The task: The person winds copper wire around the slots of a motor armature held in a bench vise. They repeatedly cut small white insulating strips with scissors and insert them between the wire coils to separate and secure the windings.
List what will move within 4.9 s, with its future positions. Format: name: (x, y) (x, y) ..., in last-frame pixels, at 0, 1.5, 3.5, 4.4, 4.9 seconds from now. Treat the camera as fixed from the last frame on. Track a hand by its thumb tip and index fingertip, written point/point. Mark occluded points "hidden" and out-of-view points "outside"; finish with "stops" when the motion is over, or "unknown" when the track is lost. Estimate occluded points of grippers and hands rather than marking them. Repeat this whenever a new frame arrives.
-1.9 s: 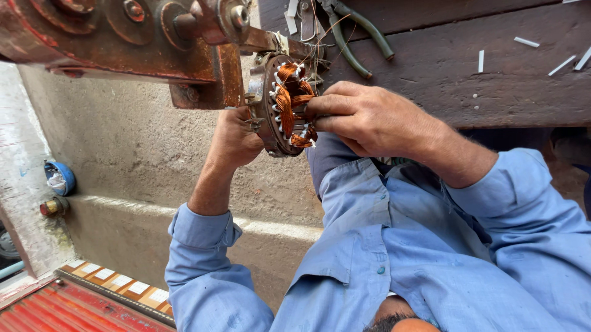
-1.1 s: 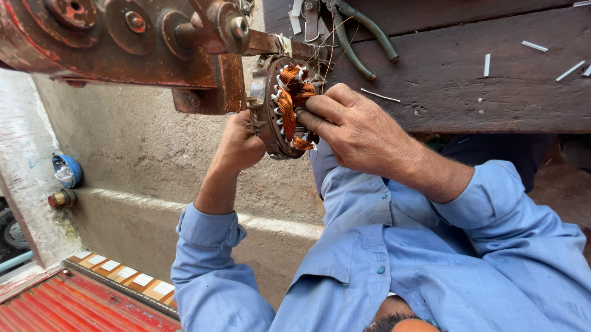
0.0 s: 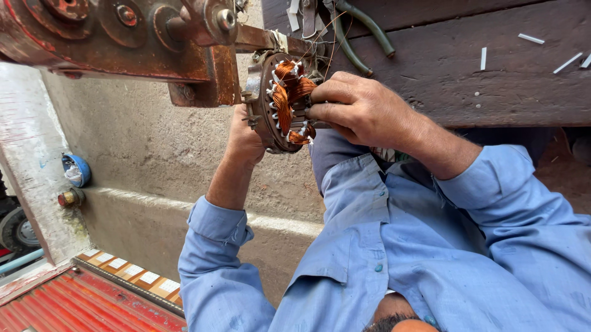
small white insulating paper piece: hidden hidden hidden (468, 91) (481, 74)
left hand: (285, 116)/(284, 107) (301, 94)/(305, 86) (400, 173)/(402, 156) (462, 95)/(461, 67) (482, 77)/(487, 58)

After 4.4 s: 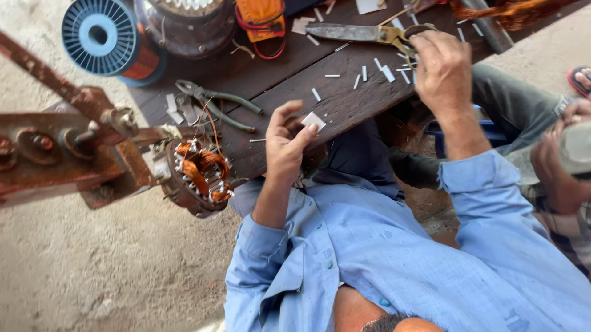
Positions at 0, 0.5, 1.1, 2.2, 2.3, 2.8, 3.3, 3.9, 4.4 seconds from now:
large brass-handled scissors: (386, 35) (412, 91) (352, 144) (361, 142) (360, 145) (359, 148) (352, 146) (349, 147) (354, 149)
small white insulating paper piece: (314, 122) (314, 109) (322, 101) (315, 98) stops
left hand: (312, 125)/(302, 110) (316, 111)/(312, 100) (325, 102)/(318, 94) (319, 102)/(311, 76) (319, 104)/(308, 79) (317, 104)/(315, 92) (316, 103)/(312, 94) (315, 104)/(312, 95) (314, 99)/(309, 87)
right hand: (422, 50)/(414, 40) (406, 121)/(419, 111) (353, 177)/(357, 174) (363, 174)/(362, 170) (366, 175)/(365, 173) (368, 176)/(367, 175) (353, 178)/(361, 177) (350, 178)/(357, 179) (353, 178)/(356, 173)

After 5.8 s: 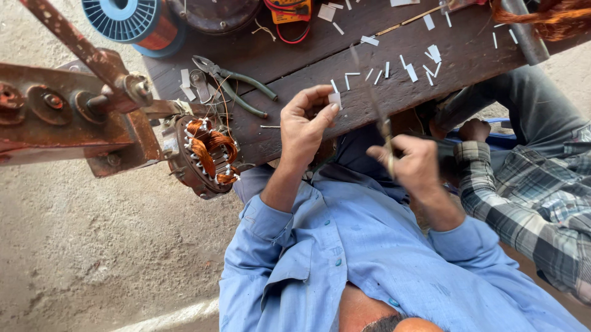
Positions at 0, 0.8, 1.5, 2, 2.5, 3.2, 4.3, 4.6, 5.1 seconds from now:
large brass-handled scissors: (385, 127) (390, 42) stops
small white insulating paper piece: (335, 101) (302, 176) (285, 189) (275, 186) (271, 191) (232, 159) (228, 164) (227, 165) hidden
left hand: (336, 107)/(332, 90) (300, 176)/(304, 167) (286, 192)/(283, 182) (277, 191)/(272, 183) (274, 197)/(270, 192) (200, 185)/(194, 173) (210, 189)/(209, 180) (206, 192)/(208, 183) (208, 193)/(210, 186)
right hand: (372, 153)/(387, 158) (310, 178)/(302, 173) (295, 194)/(284, 182) (291, 186)/(275, 180) (285, 191)/(272, 187) (240, 164)/(237, 152) (244, 164)/(232, 159) (243, 162)/(233, 158) (235, 163)/(233, 155)

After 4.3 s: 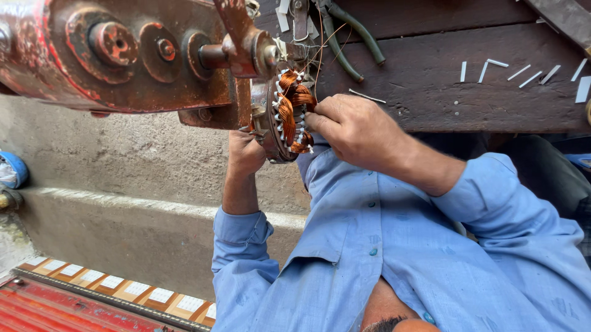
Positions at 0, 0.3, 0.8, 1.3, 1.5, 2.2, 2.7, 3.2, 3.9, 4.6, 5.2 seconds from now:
left hand: (273, 133)/(274, 124) (267, 133)/(272, 125) (269, 135)/(273, 129) (269, 136)/(273, 130) (263, 131)/(269, 119) (281, 108)/(270, 98) (290, 114)/(280, 103) (284, 108)/(271, 97) (279, 104)/(271, 87) (274, 94)/(267, 84) (287, 110)/(280, 95)
right hand: (321, 128)/(311, 119) (322, 126)/(312, 119) (312, 123)/(314, 114) (308, 122)/(312, 114) (312, 121)/(313, 109) (310, 107)/(313, 84) (308, 116)/(314, 105) (323, 112)/(311, 95) (306, 110)/(311, 98) (301, 91)/(311, 86) (305, 110)/(303, 98)

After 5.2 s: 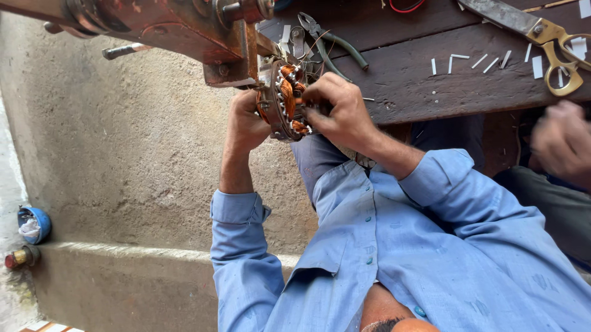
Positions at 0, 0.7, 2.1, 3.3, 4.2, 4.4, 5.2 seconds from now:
left hand: (291, 112)/(285, 101) (278, 123)/(277, 119) (287, 118)/(282, 116) (285, 116)/(280, 113) (282, 112)/(287, 110) (284, 116)/(289, 113) (289, 115)/(284, 109)
right hand: (306, 111)/(303, 99) (304, 97)/(308, 83) (303, 95)/(300, 80) (293, 96)/(296, 87) (296, 90)/(302, 85) (298, 89)/(303, 86) (302, 90)/(301, 82)

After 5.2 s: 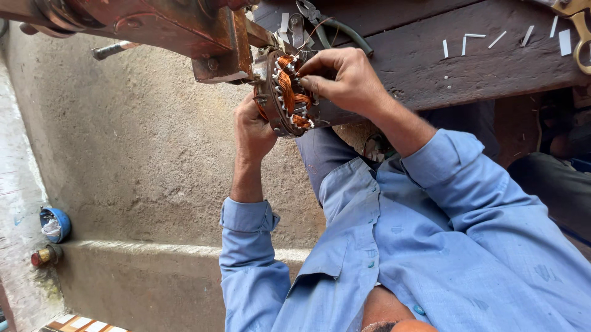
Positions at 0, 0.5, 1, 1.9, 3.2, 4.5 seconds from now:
left hand: (292, 108)/(286, 103) (291, 115)/(288, 108) (288, 110)/(282, 103) (276, 91)/(271, 86) (285, 100)/(279, 88) (292, 97)/(279, 78)
right hand: (304, 81)/(303, 72) (309, 88)/(307, 83) (315, 74)/(315, 66) (302, 89)/(298, 76) (301, 90)/(300, 75) (306, 80)/(305, 69)

